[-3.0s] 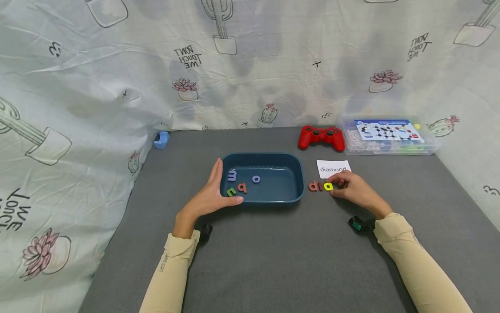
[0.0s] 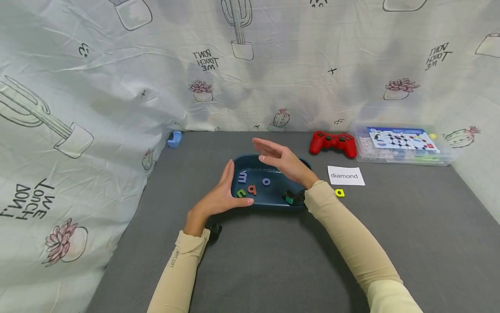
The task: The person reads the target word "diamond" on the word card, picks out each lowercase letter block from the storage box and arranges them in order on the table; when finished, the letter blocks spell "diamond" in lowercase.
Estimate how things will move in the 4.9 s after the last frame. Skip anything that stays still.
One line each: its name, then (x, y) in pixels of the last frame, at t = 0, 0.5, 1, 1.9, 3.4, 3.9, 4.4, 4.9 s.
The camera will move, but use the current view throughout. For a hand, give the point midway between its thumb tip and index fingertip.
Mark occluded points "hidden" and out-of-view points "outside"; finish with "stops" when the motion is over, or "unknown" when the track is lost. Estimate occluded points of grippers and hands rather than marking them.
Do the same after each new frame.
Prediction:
purple letter m block: (242, 177) (242, 177) (242, 177) (243, 178) (249, 174) (254, 172) (260, 166) (273, 155)
right hand: (255, 149) (246, 167) (238, 179) (244, 186) (242, 176) (247, 168) (256, 161) (271, 148)

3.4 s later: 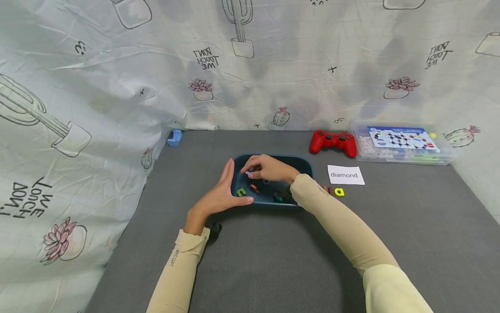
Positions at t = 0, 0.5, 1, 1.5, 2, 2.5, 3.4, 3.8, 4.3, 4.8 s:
purple letter m block: (249, 173) (254, 171) (260, 165) (273, 153) (291, 152) (314, 154) (337, 164) (344, 172) (353, 178) (355, 186)
right hand: (242, 175) (247, 167) (256, 159) (271, 147) (289, 146) (309, 142) (333, 161) (343, 171) (353, 178) (355, 185)

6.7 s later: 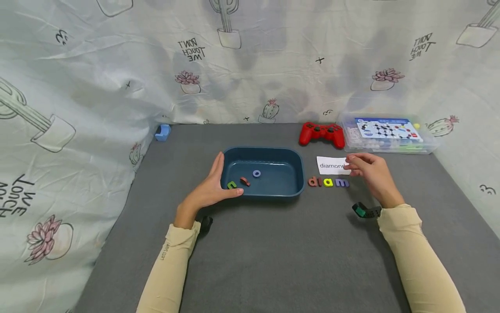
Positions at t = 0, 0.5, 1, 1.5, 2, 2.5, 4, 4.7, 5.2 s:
right hand: (346, 157) (332, 130) (306, 122) (277, 121) (255, 137) (247, 157) (254, 180) (257, 177) (254, 173)

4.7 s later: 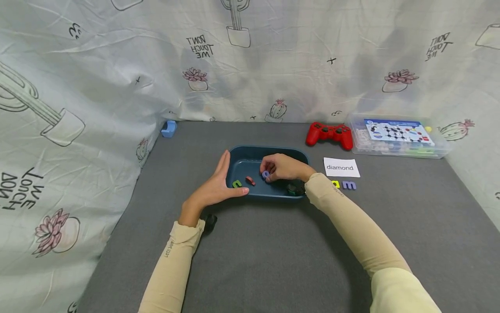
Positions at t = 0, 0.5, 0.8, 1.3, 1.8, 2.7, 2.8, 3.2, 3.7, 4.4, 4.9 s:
purple letter o block: (266, 175) (267, 170) (266, 166) (272, 159) (287, 153) (319, 159) (321, 160) (329, 164) (344, 169) (360, 179) (364, 185)
right hand: (263, 177) (260, 173) (258, 167) (264, 156) (281, 146) (317, 152) (319, 155) (326, 162) (343, 166) (359, 176) (363, 184)

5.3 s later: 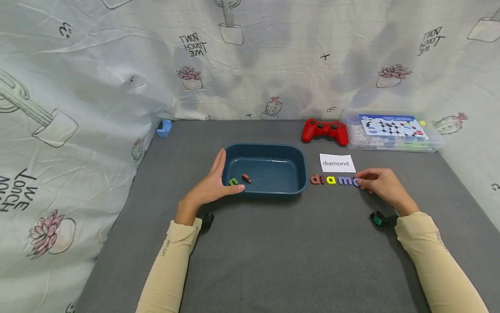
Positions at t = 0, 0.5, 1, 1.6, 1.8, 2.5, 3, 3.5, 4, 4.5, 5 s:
right hand: (354, 180) (354, 181) (354, 181) (357, 172) (361, 158) (337, 117) (295, 106) (257, 121) (234, 149) (228, 177) (229, 186)

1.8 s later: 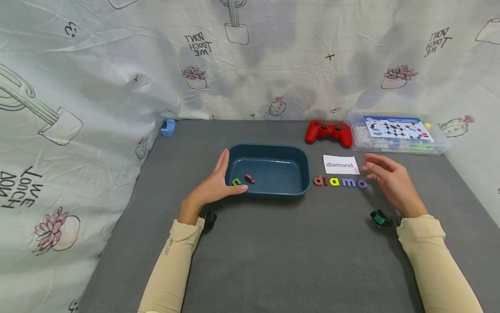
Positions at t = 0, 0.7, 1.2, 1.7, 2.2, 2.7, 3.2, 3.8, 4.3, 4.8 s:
green letter n block: (236, 182) (236, 182) (236, 182) (236, 182) (236, 182) (236, 182) (236, 182) (237, 181) (241, 173) (251, 164)
right hand: (366, 160) (342, 118) (299, 107) (261, 121) (237, 149) (231, 177) (231, 187) (233, 185) (238, 177) (245, 168)

